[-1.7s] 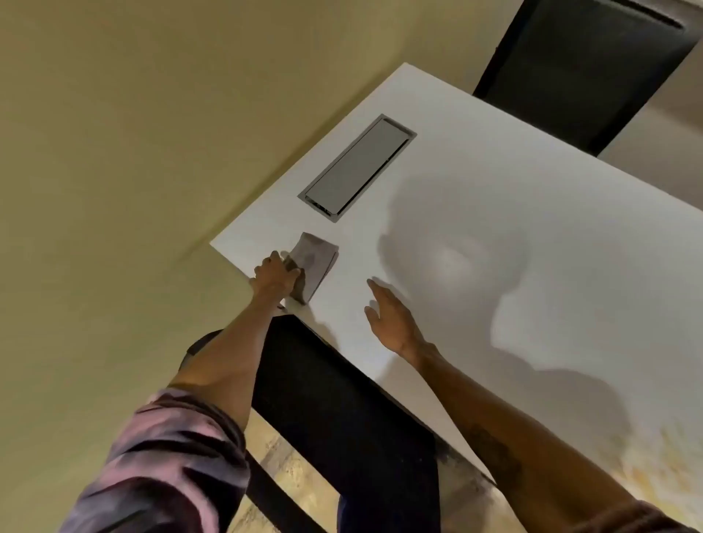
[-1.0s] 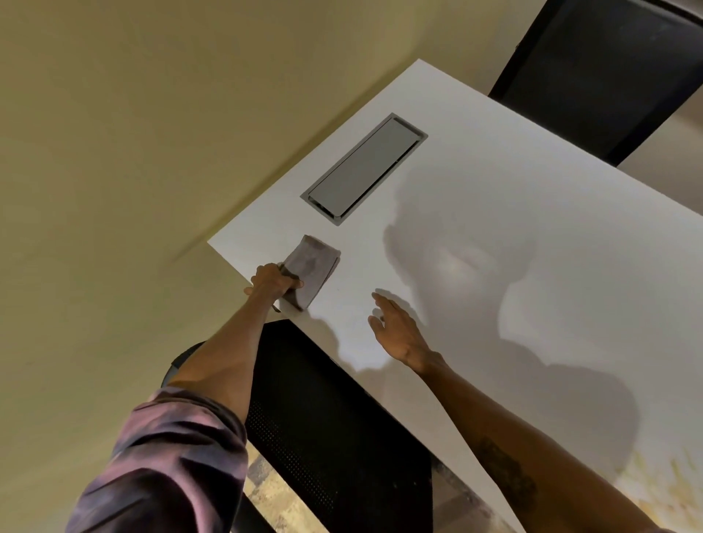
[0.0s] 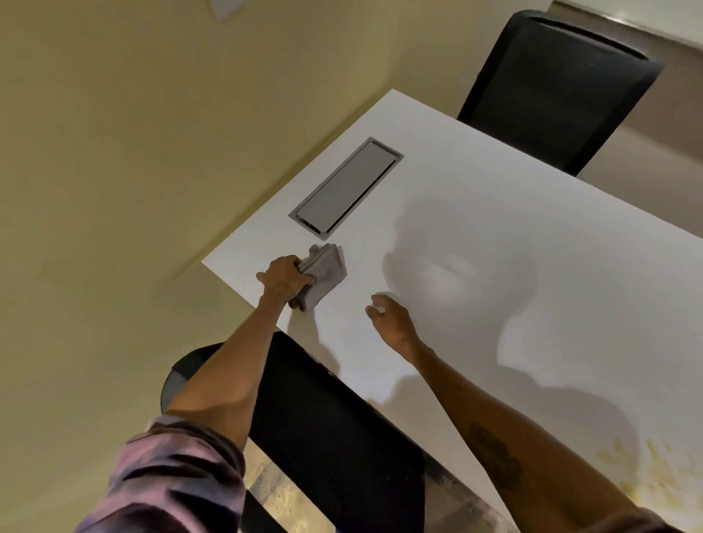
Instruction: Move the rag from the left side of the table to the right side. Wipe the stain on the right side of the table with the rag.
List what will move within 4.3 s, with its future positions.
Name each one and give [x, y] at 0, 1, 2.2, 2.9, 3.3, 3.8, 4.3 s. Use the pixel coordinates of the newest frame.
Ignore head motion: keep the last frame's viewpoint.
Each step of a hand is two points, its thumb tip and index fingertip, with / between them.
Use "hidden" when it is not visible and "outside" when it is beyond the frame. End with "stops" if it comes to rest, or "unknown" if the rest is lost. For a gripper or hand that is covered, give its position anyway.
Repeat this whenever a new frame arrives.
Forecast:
folded grey rag: [319, 276] [556, 385] outside outside outside outside outside
left hand: [314, 279]/[303, 274] [519, 399]/[545, 392] [592, 472]/[573, 426] [589, 440]/[578, 404] [572, 433]/[575, 398] [567, 429]/[567, 397] [569, 426]/[572, 397]
right hand: [370, 309]/[370, 310] [556, 383]/[553, 387] outside outside outside outside outside

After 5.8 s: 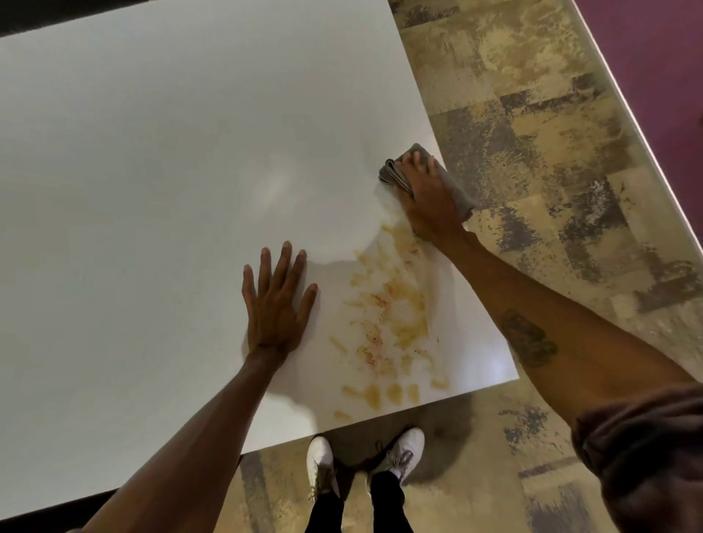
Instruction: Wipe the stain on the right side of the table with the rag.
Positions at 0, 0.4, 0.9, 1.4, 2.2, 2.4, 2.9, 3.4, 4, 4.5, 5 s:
folded grey rag: [424, 185] [425, 251] [445, 352] [425, 342] [398, 200] [384, 223] [380, 326] [380, 364] [378, 276] [353, 258] [334, 344]
left hand: [309, 287]/[297, 255] [310, 287]/[298, 257] [299, 317]/[294, 280] [305, 312]/[287, 276] [305, 311]/[288, 274] [304, 312]/[287, 276] [295, 317]/[287, 280] [286, 324]/[269, 288] [288, 322]/[272, 289] [275, 319]/[270, 289] [266, 319]/[263, 288]
right hand: [402, 184]/[400, 159] [400, 259]/[395, 233] [421, 359]/[422, 326] [405, 321]/[432, 304] [375, 190]/[386, 166] [354, 223]/[362, 196] [357, 337]/[354, 306] [362, 363]/[375, 334] [356, 262]/[379, 242] [329, 257]/[332, 228] [312, 356]/[302, 327]

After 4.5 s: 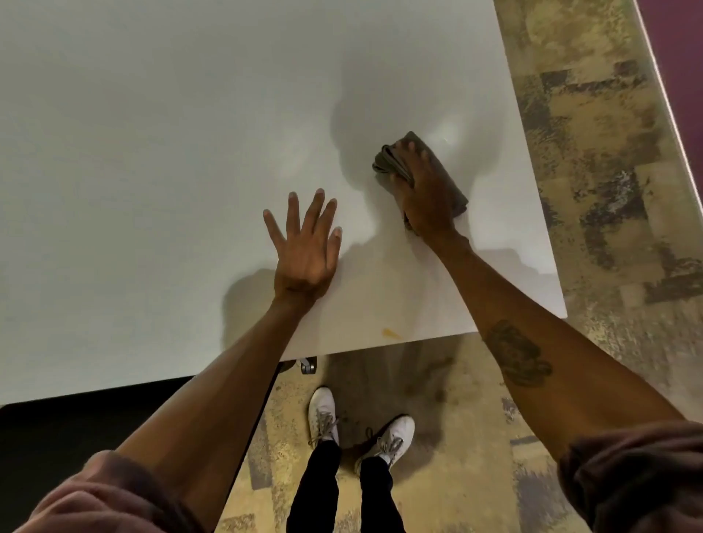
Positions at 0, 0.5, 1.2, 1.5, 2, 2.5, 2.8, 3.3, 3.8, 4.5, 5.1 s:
folded grey rag: [420, 179] [395, 259] [405, 349] [405, 349] [411, 337] [496, 326] [570, 322] [609, 318] [574, 280] [560, 189] [554, 112]
left hand: [335, 231]/[328, 203] [326, 230]/[323, 201] [331, 233]/[326, 216] [335, 234]/[325, 218] [337, 217]/[317, 198] [360, 213]/[343, 203] [363, 212]/[341, 205] [368, 210]/[345, 204] [373, 213]/[343, 195] [374, 214]/[341, 190] [373, 215]/[338, 189]
right hand: [397, 174]/[402, 145] [371, 269]/[365, 240] [392, 366]/[373, 343] [386, 360]/[360, 357] [385, 353]/[365, 342] [475, 338]/[457, 336] [546, 332]/[529, 325] [628, 309]/[636, 284] [588, 266]/[597, 259] [575, 181]/[577, 173] [560, 104]/[582, 99]

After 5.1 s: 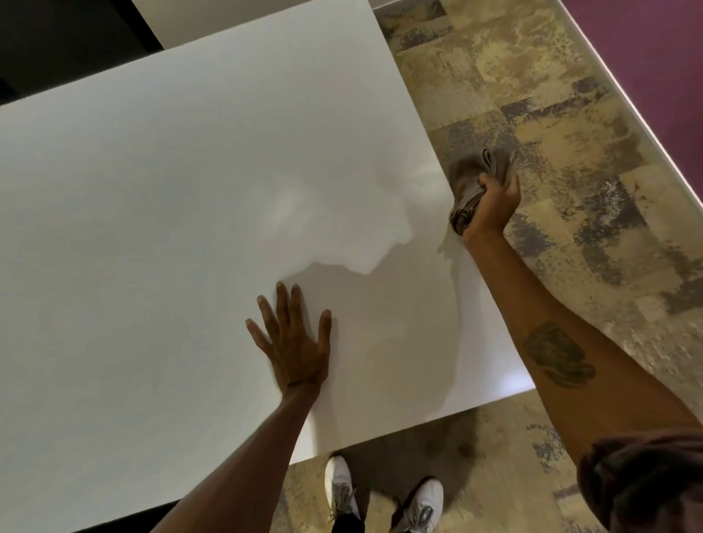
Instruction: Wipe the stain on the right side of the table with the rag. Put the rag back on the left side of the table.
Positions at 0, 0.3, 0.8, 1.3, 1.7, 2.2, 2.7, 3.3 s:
folded grey rag: [478, 187] [445, 185] [404, 218] [355, 303] [323, 393] [294, 458] [170, 459] outside
left hand: [323, 314]/[291, 290] [320, 312]/[291, 288] [309, 315]/[292, 288] [291, 321]/[279, 292] [268, 335]/[271, 308] [227, 382]/[249, 380] [99, 447]/[109, 445] outside
right hand: [478, 182]/[503, 170] [442, 179]/[447, 159] [395, 218]/[394, 189] [347, 307]/[342, 278] [315, 395]/[304, 367] [292, 457]/[284, 435] [155, 450]/[168, 418] outside/[14, 427]

